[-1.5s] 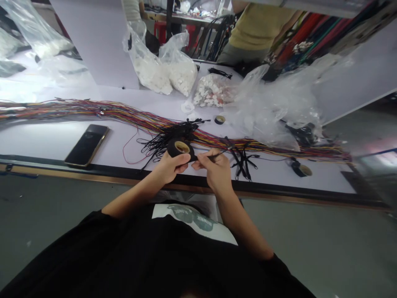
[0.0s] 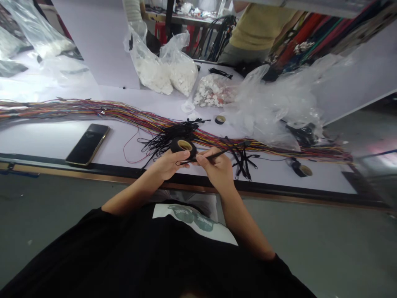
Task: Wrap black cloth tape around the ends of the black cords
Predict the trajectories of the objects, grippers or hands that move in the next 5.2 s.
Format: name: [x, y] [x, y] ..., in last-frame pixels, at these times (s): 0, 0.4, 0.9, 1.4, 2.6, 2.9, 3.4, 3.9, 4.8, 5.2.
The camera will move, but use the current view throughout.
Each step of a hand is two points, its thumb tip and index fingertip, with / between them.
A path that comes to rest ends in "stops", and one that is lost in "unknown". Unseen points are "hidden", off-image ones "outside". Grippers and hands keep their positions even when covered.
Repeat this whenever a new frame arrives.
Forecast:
large roll of black cloth tape: [182, 148] [195, 164] [195, 148] [182, 147] [198, 159] [194, 152] [191, 142] [189, 147] [196, 154] [200, 171]
black cord with connector: [208, 156] [209, 155] [215, 157] [214, 156] [219, 156] [219, 151] [223, 157] [233, 157] [230, 164] [229, 160]
left hand: [191, 152]/[191, 151] [196, 173]/[192, 163] [194, 160]/[190, 159] [195, 157]/[192, 156] [192, 158]/[193, 160] [193, 158]/[191, 163] [194, 158]/[193, 158] [195, 156]/[193, 160] [195, 161]/[196, 161] [197, 161]/[195, 163]
right hand: [196, 155]/[202, 161] [200, 151]/[206, 158] [196, 155]/[198, 157] [199, 152]/[203, 160] [207, 148]/[210, 158] [197, 154]/[202, 154] [200, 152]/[202, 158] [200, 155]/[204, 163] [201, 153]/[205, 163] [198, 154]/[204, 163]

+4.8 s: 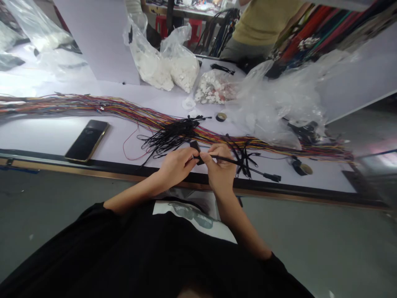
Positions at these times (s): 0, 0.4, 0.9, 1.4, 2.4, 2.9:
large roll of black cloth tape: [196, 151] [200, 168] [202, 162] [199, 162] [186, 154] [196, 139]
black cord with connector: [231, 161] [229, 158] [211, 134] [197, 135] [177, 140] [170, 134]
left hand: [196, 159]/[196, 159] [198, 159]/[196, 160] [190, 156]/[191, 160] [193, 164]/[191, 165] [181, 158]/[180, 163] [174, 164]/[168, 168]
right hand: [202, 151]/[205, 161] [198, 151]/[205, 160] [195, 160]/[193, 157] [196, 162]/[193, 161] [185, 153]/[176, 145] [196, 144]/[193, 133]

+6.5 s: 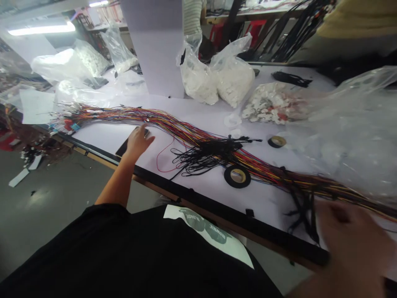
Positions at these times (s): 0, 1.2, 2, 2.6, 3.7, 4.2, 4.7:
large roll of black cloth tape: [237, 175] [232, 172] [241, 179] [223, 192] [230, 200] [230, 196] [217, 174]
black cord with connector: hidden [213, 167] [204, 186] [201, 185] [214, 195] [215, 195] [217, 206]
left hand: [153, 137]/[148, 126] [211, 172]/[210, 164] [205, 188]/[201, 193] [206, 188]/[206, 193] [211, 199]/[213, 198] [217, 198]/[211, 202] [221, 211]/[212, 203]
right hand: [313, 204]/[312, 207] [231, 188]/[231, 182] [220, 200]/[231, 192] [211, 205]/[216, 189] [215, 194]/[217, 207] [217, 197]/[218, 182] [223, 200]/[213, 186]

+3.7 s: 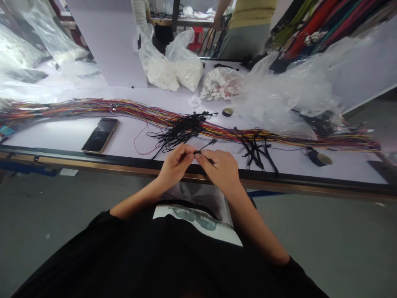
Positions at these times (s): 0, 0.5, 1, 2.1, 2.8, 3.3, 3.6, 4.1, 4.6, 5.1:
large roll of black cloth tape: [208, 161] [207, 158] [194, 142] [196, 142] [192, 170] [196, 151] [197, 142] [187, 146] [195, 144] [193, 142]
black cord with connector: [196, 153] [197, 153] [200, 160] [203, 155] [205, 160] [202, 156] [203, 153] [205, 155] [206, 152] [209, 154]
left hand: [195, 154]/[196, 154] [199, 151]/[195, 158] [204, 160]/[196, 160] [203, 154]/[192, 147] [198, 191]/[200, 158] [198, 154]/[197, 157] [199, 155]/[200, 154] [196, 146]/[191, 149] [197, 153]/[194, 155] [196, 141]/[201, 149]
right hand: [196, 153]/[200, 165] [198, 155]/[196, 146] [204, 153]/[194, 145] [206, 145]/[207, 149] [201, 151]/[205, 156] [202, 151]/[204, 156] [200, 149]/[203, 152] [204, 147]/[207, 152] [206, 148]/[206, 153] [203, 150]/[206, 152]

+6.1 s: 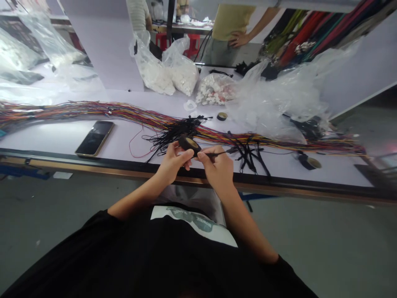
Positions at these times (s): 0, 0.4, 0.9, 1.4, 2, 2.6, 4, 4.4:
large roll of black cloth tape: [189, 147] [185, 163] [189, 160] [192, 145] [201, 179] [196, 166] [190, 151] [204, 181]
black cord with connector: [209, 155] [209, 154] [211, 157] [214, 159] [220, 159] [226, 160] [226, 166] [230, 160]
left hand: [195, 150]/[189, 149] [197, 183]/[191, 157] [196, 159]/[195, 160] [195, 155]/[187, 144] [199, 187]/[197, 165] [192, 161]/[190, 158] [194, 150]/[195, 154] [206, 205]/[206, 173]
right hand: [198, 151]/[201, 155] [207, 147]/[212, 154] [202, 152]/[207, 161] [199, 155]/[200, 158] [201, 157]/[205, 162] [205, 155]/[206, 160] [202, 160]/[202, 167] [206, 156]/[208, 164]

